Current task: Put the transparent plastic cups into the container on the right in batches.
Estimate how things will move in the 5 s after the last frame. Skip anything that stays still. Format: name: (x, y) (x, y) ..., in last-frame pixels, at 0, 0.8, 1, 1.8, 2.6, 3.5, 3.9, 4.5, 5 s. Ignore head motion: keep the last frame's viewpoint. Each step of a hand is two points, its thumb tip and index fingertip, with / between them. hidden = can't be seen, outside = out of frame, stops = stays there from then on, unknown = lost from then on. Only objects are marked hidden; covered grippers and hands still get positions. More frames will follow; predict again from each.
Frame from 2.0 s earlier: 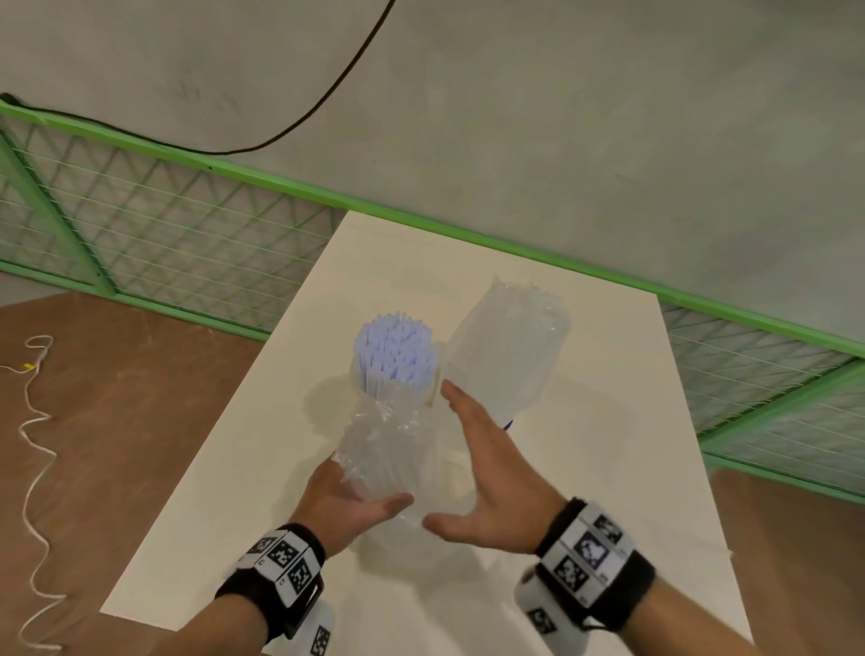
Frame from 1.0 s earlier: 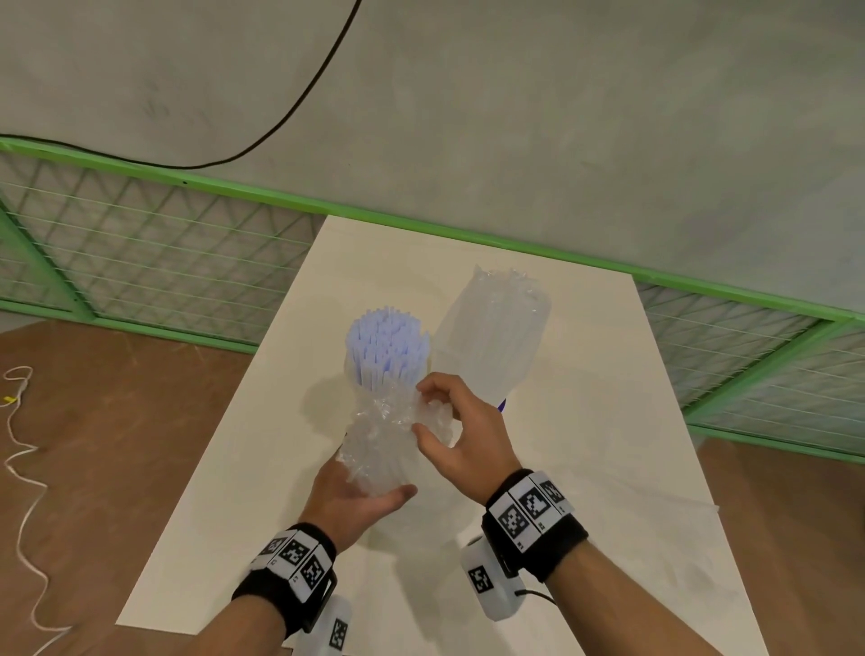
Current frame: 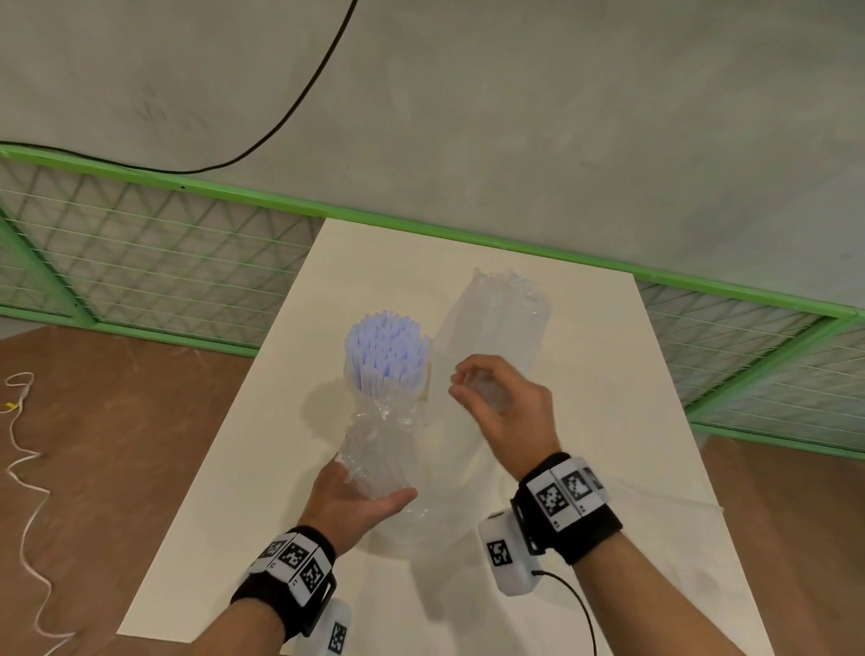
small bunch of clear plastic straws: (473, 413) (523, 303) hidden hidden hidden hidden hidden hidden hidden
small bunch of clear plastic straws: hidden hidden hidden hidden hidden (431, 426) (430, 426) (442, 409) (472, 399)
right hand: (455, 387)/(461, 372) (512, 270)/(512, 256) (490, 319)/(482, 298) (470, 339)/(470, 281) (421, 439)/(377, 402) (412, 438)/(398, 415) (411, 441)/(399, 417) (420, 398)/(416, 385) (461, 349)/(461, 337)

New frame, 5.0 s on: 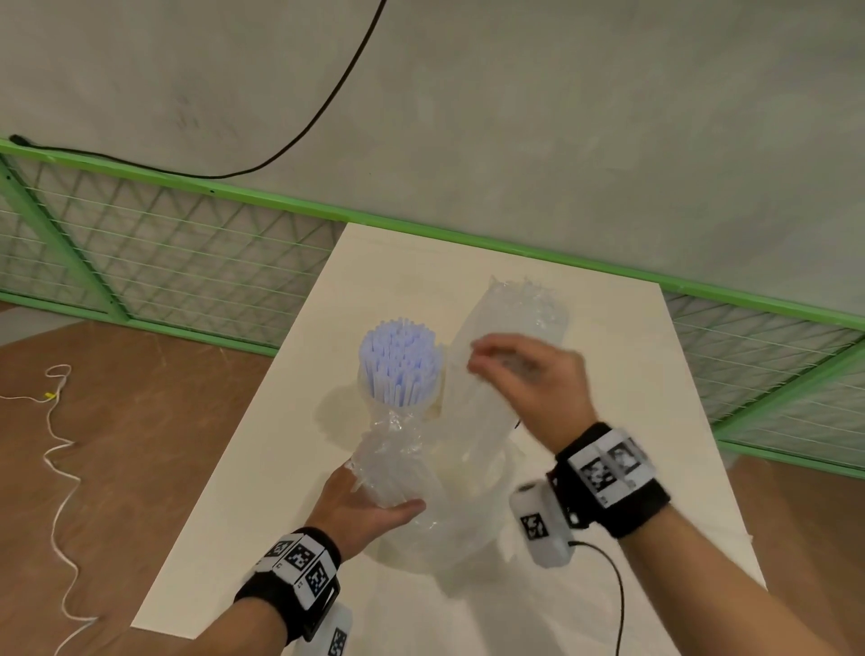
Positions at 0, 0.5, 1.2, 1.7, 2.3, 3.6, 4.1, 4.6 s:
small bunch of clear plastic straws: (484, 413) (556, 312) hidden hidden hidden hidden hidden hidden
left hand: (420, 499)/(400, 464) (419, 501)/(398, 463) (420, 499)/(396, 458) (420, 499)/(398, 462) (423, 507)/(399, 462) (440, 496)/(405, 422) (430, 490)/(407, 432) (434, 480)/(422, 443)
right hand: (474, 361)/(475, 348) (574, 234)/(577, 224) (488, 348)/(479, 308) (482, 351)/(489, 287) (467, 383)/(452, 317) (442, 458)/(434, 433) (443, 448)/(439, 433) (432, 455)/(428, 405)

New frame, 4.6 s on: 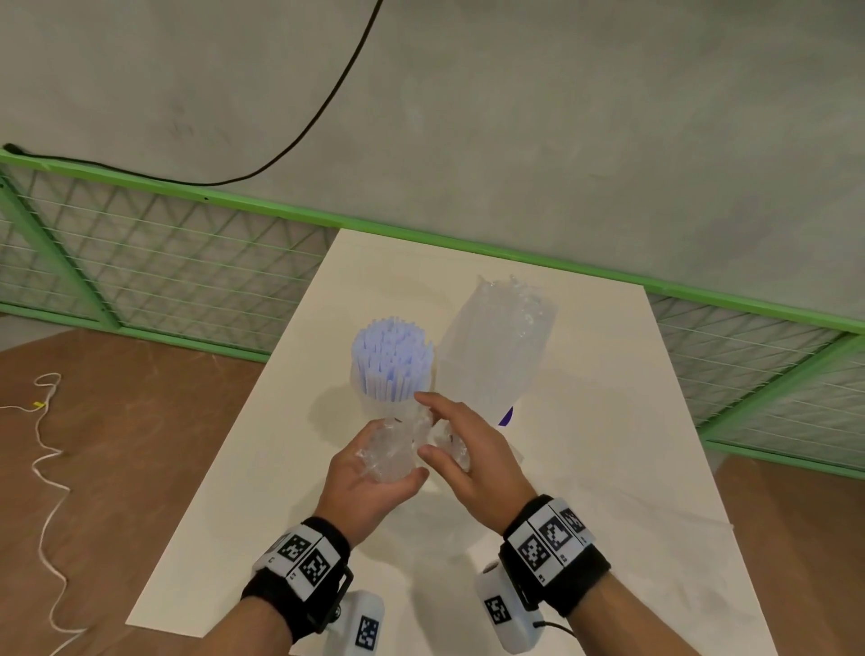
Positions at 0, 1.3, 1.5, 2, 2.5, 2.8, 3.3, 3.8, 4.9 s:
small bunch of clear plastic straws: (450, 444) (484, 436) (472, 430) (573, 283) (511, 318) hidden hidden hidden hidden
left hand: (424, 471)/(413, 435) (420, 464)/(404, 433) (422, 463)/(406, 430) (419, 461)/(406, 429) (419, 465)/(403, 430) (420, 466)/(404, 430) (426, 468)/(405, 430) (429, 476)/(418, 434) (410, 449)/(396, 449)
right hand: (423, 445)/(418, 397) (464, 424)/(465, 416) (453, 423)/(458, 407) (620, 209)/(635, 191) (499, 301)/(498, 288) (488, 336)/(471, 317) (478, 330)/(468, 304) (396, 473)/(386, 401) (432, 426)/(432, 416)

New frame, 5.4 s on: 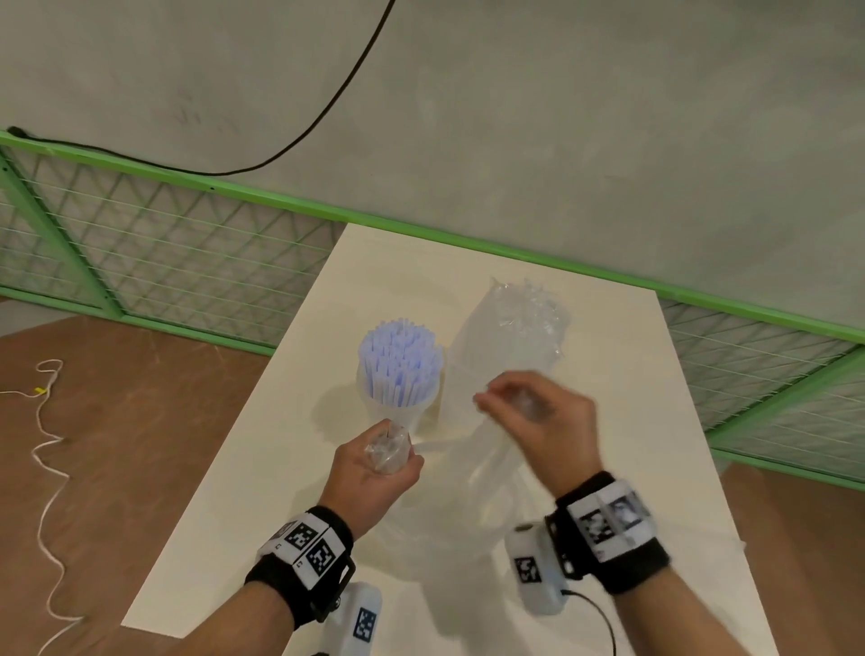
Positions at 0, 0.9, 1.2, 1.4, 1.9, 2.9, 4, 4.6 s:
main bundle of clear plastic straws: (388, 449) (389, 447) (388, 448) (388, 450) (391, 451) (397, 452) (503, 435) (615, 345)
small bunch of clear plastic straws: (493, 446) (559, 313) (521, 335) hidden hidden hidden hidden hidden
left hand: (420, 458)/(404, 457) (422, 455)/(404, 456) (421, 455)/(401, 458) (419, 457)/(402, 458) (423, 455)/(408, 454) (429, 463)/(413, 462) (457, 361)/(481, 333) (491, 370)/(482, 378)
right hand: (479, 399)/(489, 391) (571, 232)/(577, 230) (507, 302)/(509, 297) (496, 334)/(484, 314) (456, 367)/(459, 320) (458, 348)/(456, 331) (478, 414)/(484, 411) (680, 253)/(689, 247)

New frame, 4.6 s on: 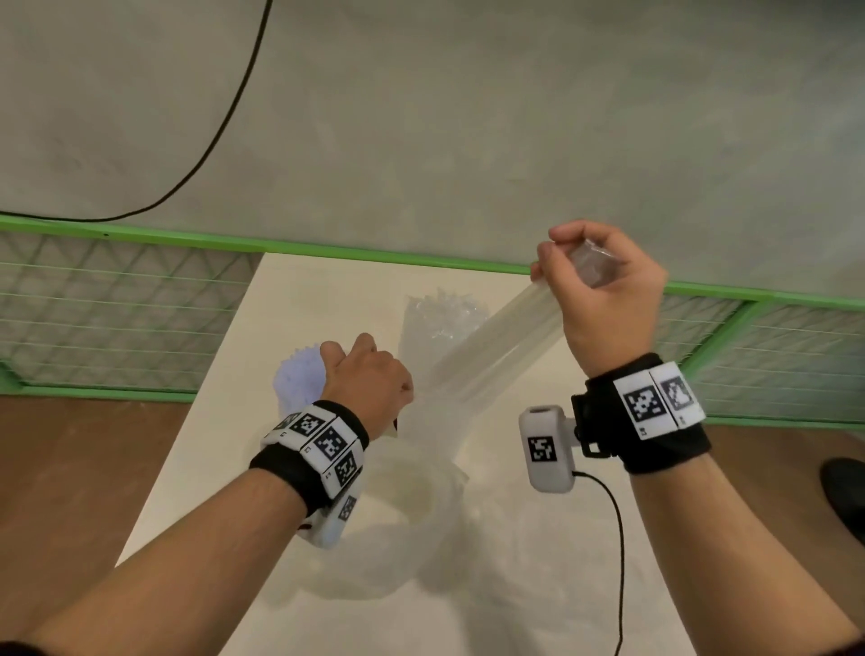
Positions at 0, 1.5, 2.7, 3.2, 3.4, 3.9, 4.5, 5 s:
left hand: (410, 380)/(405, 390) (403, 413)/(426, 367) (432, 342)/(437, 305) (444, 348)/(440, 309) (443, 345)/(434, 304) (440, 347)/(428, 332) (438, 339)/(415, 293) (432, 367)/(419, 325)
right hand: (546, 246)/(552, 239) (459, 380)/(450, 345) (461, 323)/(468, 317) (445, 333)/(450, 299) (445, 315)/(451, 291) (446, 345)/(435, 316) (447, 348)/(438, 296) (439, 337)/(439, 299)

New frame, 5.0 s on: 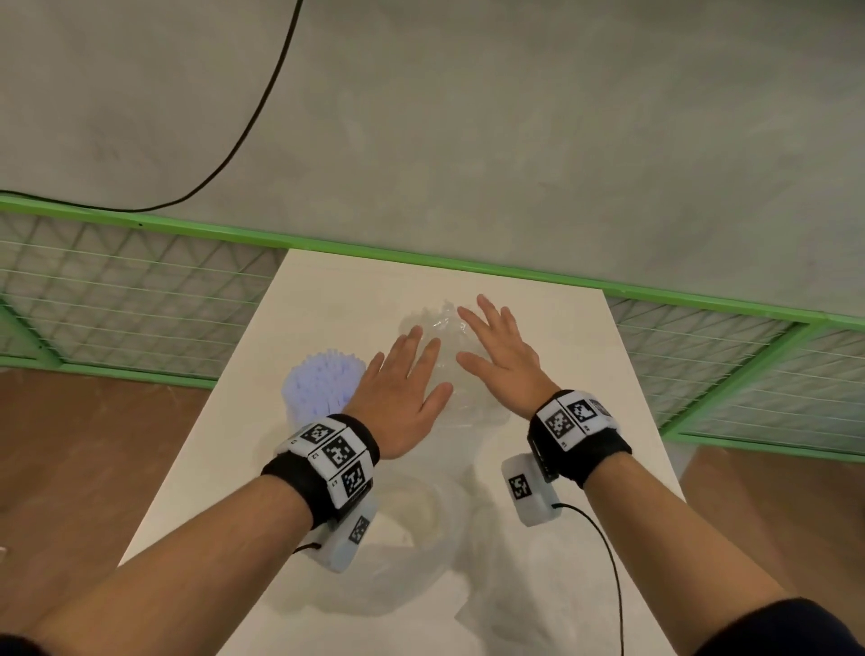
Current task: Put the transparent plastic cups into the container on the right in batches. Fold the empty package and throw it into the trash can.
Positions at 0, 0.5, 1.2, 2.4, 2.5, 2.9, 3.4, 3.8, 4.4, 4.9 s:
clear plastic packaging bag: (389, 548) (389, 548) (389, 548) (310, 549) (295, 551) (353, 568) (404, 602) (427, 564) (465, 520) (522, 484)
left hand: (446, 384)/(435, 336) (449, 342)/(449, 302) (443, 354)/(432, 318) (270, 508)/(283, 503) (265, 505)/(277, 499) (381, 571)/(382, 511) (402, 494)/(397, 484) (378, 474)/(326, 468) (345, 393)/(282, 352) (341, 392)/(364, 394)
right hand: (456, 351)/(458, 310) (477, 357)/(483, 313) (456, 348)/(457, 316) (457, 499)/(454, 496) (448, 499)/(439, 493) (446, 498)/(437, 494) (549, 469)/(533, 443) (555, 442)/(550, 436) (596, 408)/(577, 391) (681, 406)/(697, 352)

